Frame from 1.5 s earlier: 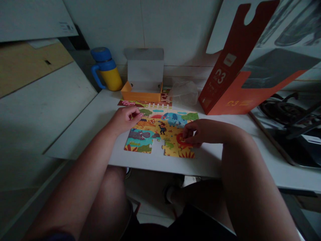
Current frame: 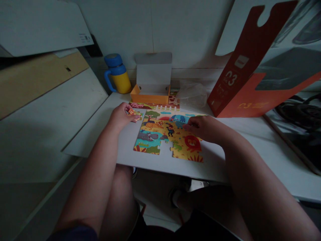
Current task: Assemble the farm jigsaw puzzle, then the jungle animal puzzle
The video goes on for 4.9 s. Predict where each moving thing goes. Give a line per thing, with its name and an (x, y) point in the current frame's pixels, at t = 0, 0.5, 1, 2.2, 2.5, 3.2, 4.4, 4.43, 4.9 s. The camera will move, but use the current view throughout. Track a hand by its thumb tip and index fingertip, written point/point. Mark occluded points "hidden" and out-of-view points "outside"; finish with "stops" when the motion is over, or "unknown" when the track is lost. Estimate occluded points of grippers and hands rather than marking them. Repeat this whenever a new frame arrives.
yellow patterned puzzle piece: (131, 111) (149, 119) (160, 126) (168, 146) (187, 142) (211, 147) (209, 137) stops
left hand: (140, 117)/(132, 110) (156, 119)/(145, 121) (158, 134)/(153, 131) (155, 124)/(145, 127) stops
right hand: (184, 127)/(193, 131) (170, 132)/(172, 130) (166, 127)/(167, 129) (167, 141)/(165, 141) (185, 135)/(182, 134) (210, 143)/(208, 141) (203, 134)/(207, 133) stops

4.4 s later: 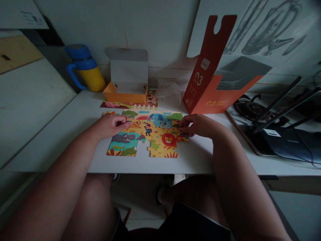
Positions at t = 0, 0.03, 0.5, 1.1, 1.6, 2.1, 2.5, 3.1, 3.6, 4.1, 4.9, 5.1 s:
orange corner puzzle piece: (106, 114) (106, 114) (106, 114) (106, 114) (106, 116) (106, 112) (125, 121) (165, 116) (167, 135) (184, 147) stops
green and yellow puzzle piece: hidden hidden hidden hidden (114, 116) (115, 110) (136, 116) (163, 113) (151, 105) (149, 108) stops
left hand: (131, 124)/(119, 129) (130, 124)/(119, 129) (130, 125)/(119, 129) (107, 110)/(105, 108) (117, 120)/(109, 114) (118, 114)/(107, 111) (135, 119)/(124, 115) (166, 120)/(163, 113) (153, 107)/(147, 113) (150, 110)/(147, 105) stops
right hand: (179, 131)/(182, 130) (179, 131)/(182, 130) (179, 132)/(182, 130) (180, 130)/(183, 129) (178, 127)/(182, 128) (175, 124)/(180, 127) (161, 129)/(162, 128) (163, 120)/(165, 120) (169, 134)/(167, 129) (185, 145)/(181, 140) (183, 144)/(186, 142) (183, 144)/(186, 142)

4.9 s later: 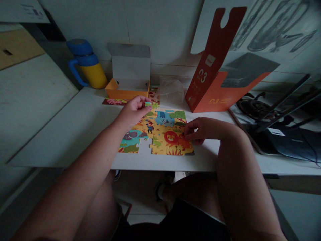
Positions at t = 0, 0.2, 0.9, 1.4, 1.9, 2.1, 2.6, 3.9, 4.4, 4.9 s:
green and yellow puzzle piece: (152, 106) (152, 106) (151, 109) (151, 112) (147, 130) (144, 141) (144, 143) (142, 146) stops
left hand: (153, 109)/(151, 103) (153, 108)/(150, 104) (153, 108)/(150, 105) (154, 110)/(151, 107) (153, 126)/(150, 124) (151, 139)/(147, 135) (149, 138)/(157, 130) (148, 142)/(148, 138) stops
right hand: (186, 142)/(188, 139) (185, 141)/(188, 140) (183, 144)/(189, 141) (184, 141)/(192, 137) (174, 132)/(181, 132) (172, 132)/(178, 131) stops

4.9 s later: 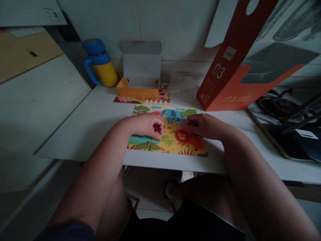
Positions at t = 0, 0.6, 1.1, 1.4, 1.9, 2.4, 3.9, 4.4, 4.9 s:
jungle animal puzzle: (165, 128) (165, 128) (165, 128) (165, 128) (163, 128) (151, 132) (113, 135) (114, 132) (113, 132)
farm puzzle: (143, 100) (143, 100) (143, 100) (143, 100) (143, 100) (143, 100) (143, 100) (145, 100) (153, 100)
small orange box with open lid: (139, 84) (139, 84) (139, 84) (139, 84) (139, 84) (139, 84) (139, 84) (141, 83) (152, 83)
left hand: (160, 140)/(160, 136) (158, 149)/(153, 138) (155, 153)/(152, 142) (156, 150)/(154, 142) (160, 136)/(157, 135) (177, 166)/(174, 142) (151, 168)/(149, 144) (158, 169)/(160, 147) (154, 171)/(158, 149)
right hand: (183, 129)/(187, 131) (183, 129)/(188, 131) (184, 127)/(189, 129) (194, 115)/(200, 121) (190, 118)/(197, 123) (178, 128)/(185, 131) unknown

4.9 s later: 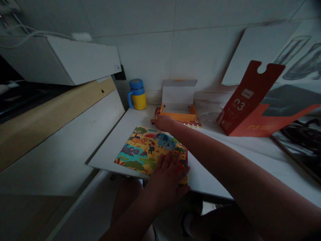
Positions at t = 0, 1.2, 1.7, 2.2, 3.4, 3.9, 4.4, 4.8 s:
jungle animal puzzle: (153, 149) (136, 140) (130, 135) stops
clear plastic bag: hidden hidden hidden hidden hidden hidden outside (283, 154)
stack of puzzle pieces: hidden hidden hidden hidden hidden hidden outside (247, 165)
left hand: (189, 190)/(190, 169) (119, 171)/(128, 160) (104, 156)/(110, 148) (108, 163)/(111, 155) (145, 212)/(152, 202) (146, 210)/(154, 202) (147, 210)/(153, 202) outside/(206, 215)
right hand: (156, 123)/(152, 121) (158, 147)/(159, 149) (144, 158)/(146, 160) (169, 151)/(168, 151) unknown

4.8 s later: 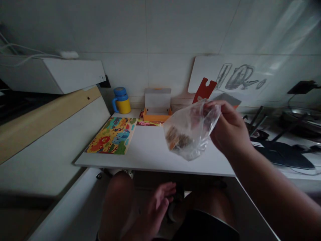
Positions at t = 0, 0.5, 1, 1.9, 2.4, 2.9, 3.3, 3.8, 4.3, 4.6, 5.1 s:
clear plastic bag: (191, 131) (169, 164) (164, 136) (169, 139) (171, 137) (175, 133) (176, 135) (176, 133) (158, 127) (147, 114) (163, 109)
stack of puzzle pieces: (178, 139) (160, 166) (158, 135) (161, 136) (165, 133) (169, 129) (170, 131) (171, 130) (172, 133) (173, 131) (175, 127)
left hand: (164, 198)/(171, 184) (149, 150)/(158, 151) (150, 118)/(154, 119) (153, 121)/(161, 124) (151, 119)/(158, 124) (160, 136)/(160, 128) (164, 132)/(159, 130) (161, 126)/(157, 128) (143, 119)/(140, 122) (132, 118)/(130, 120) (153, 115)/(149, 112)
right hand: (209, 108)/(206, 109) (185, 145)/(179, 144) (180, 136)/(177, 138) (158, 143)/(156, 128) unknown

